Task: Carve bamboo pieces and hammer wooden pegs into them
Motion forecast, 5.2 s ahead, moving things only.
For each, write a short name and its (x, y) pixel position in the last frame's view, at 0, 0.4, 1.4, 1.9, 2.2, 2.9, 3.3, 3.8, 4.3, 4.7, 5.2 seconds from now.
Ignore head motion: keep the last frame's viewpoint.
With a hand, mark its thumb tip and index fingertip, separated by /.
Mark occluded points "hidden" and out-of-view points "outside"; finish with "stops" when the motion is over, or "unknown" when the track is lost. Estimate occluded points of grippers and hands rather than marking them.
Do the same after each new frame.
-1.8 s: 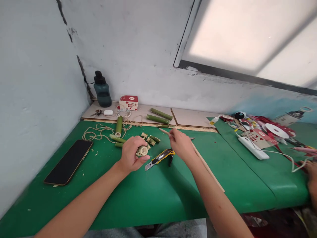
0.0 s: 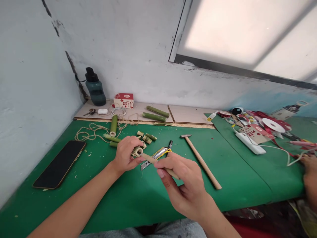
pale wooden peg: (159, 165) (157, 159) (153, 138) (148, 135) (144, 130) (144, 132) (145, 132) (145, 131) (143, 129) stops
small wooden-handled hammer: (201, 160) (201, 160) (201, 160) (216, 149) (178, 113) (162, 110) (166, 111) (168, 109) (178, 109) (177, 112) (178, 108)
left hand: (144, 159)/(143, 147) (151, 161)/(146, 149) (141, 141)/(138, 142) (138, 137)/(135, 138) (135, 134)/(133, 135) (135, 135)/(132, 136) stops
right hand: (162, 170)/(155, 169) (158, 162)/(153, 163) (194, 149)/(196, 145) (196, 144)/(193, 142) (171, 127)/(173, 126) (178, 132)/(174, 139) (179, 131)/(173, 136) (184, 131)/(176, 136) (191, 131)/(182, 136) (186, 131)/(178, 136) (187, 130)/(179, 136)

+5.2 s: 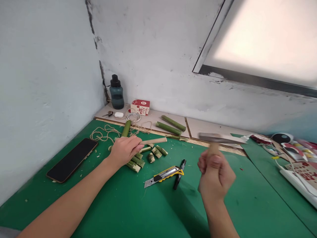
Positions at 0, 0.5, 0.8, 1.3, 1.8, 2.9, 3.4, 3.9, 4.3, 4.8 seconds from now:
pale wooden peg: (153, 141) (154, 144) (154, 143) (155, 143) (153, 142) (154, 145) (153, 142) (152, 143) (152, 142) (150, 152)
small wooden-handled hammer: (213, 153) (189, 153) (188, 153) (198, 154) (217, 160) (186, 157) (219, 160) (197, 153) (225, 163) (183, 163)
left hand: (143, 145)/(139, 147) (144, 146)/(139, 148) (143, 146)/(139, 147) (143, 146)/(139, 147) (143, 147)/(139, 148) (143, 148)/(139, 148) (142, 146)/(138, 148) (143, 146)/(139, 149) (142, 147)/(138, 148) (143, 153)/(140, 151)
right hand: (208, 155)/(195, 159) (201, 153)/(190, 158) (199, 153)/(189, 158) (200, 156)/(190, 161) (213, 158)/(199, 162) (198, 156)/(187, 160) (213, 158)/(198, 162) (204, 156)/(192, 160) (219, 165)/(202, 166) (196, 165)/(188, 168)

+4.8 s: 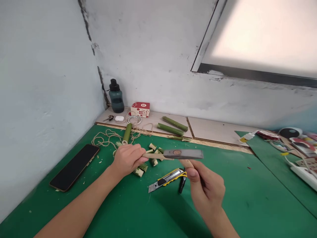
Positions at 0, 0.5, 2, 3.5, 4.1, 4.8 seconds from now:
pale wooden peg: (153, 156) (155, 152) (151, 145) (153, 145) (153, 146) (154, 149)
small wooden-handled hammer: (188, 167) (249, 181) (222, 161) (211, 157) (220, 164) (188, 160)
left hand: (146, 158)/(143, 156) (145, 156)/(142, 155) (143, 151)/(140, 153) stops
right hand: (201, 169)/(193, 171) (233, 173)/(218, 175) (220, 166)/(203, 165) (208, 163)/(195, 164) (216, 163)/(200, 162) (201, 161)/(191, 164)

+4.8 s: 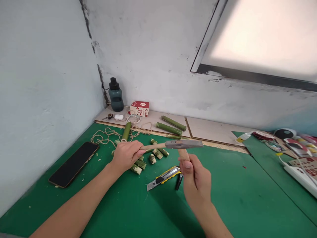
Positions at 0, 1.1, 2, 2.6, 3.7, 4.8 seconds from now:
small wooden-handled hammer: (185, 157) (222, 163) (190, 155) (205, 160) hidden (190, 158)
right hand: (197, 158)/(188, 161) (212, 159)/(199, 162) (192, 157)/(185, 157) (205, 160)/(195, 164) unknown

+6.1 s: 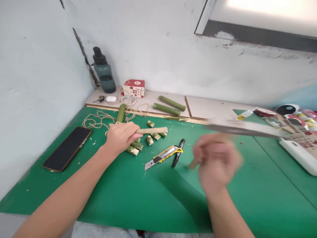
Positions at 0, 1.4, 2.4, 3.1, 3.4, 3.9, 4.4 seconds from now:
pale wooden peg: (152, 130) (152, 132) (147, 129) (144, 126) (146, 127) (145, 127) (149, 131)
small wooden-handled hammer: (218, 143) (198, 139) (186, 139) (224, 141) (224, 141) (185, 138) (191, 139)
right hand: (212, 140)/(197, 149) (204, 139)/(196, 149) (191, 139)/(186, 147) (224, 140)/(208, 146) (222, 140)/(206, 147) (191, 139)/(187, 150) (196, 139)/(189, 148)

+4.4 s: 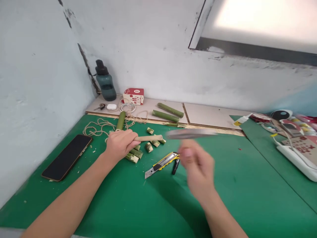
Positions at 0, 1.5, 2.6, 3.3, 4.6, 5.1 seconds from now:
small wooden-handled hammer: (187, 147) (177, 146) (213, 150) (180, 144) (214, 148) (226, 148)
right hand: (192, 146)/(186, 155) (182, 146)/(182, 160) (208, 146)/(197, 154) (184, 145)/(183, 157) (206, 144)/(195, 152) (209, 144)/(199, 152)

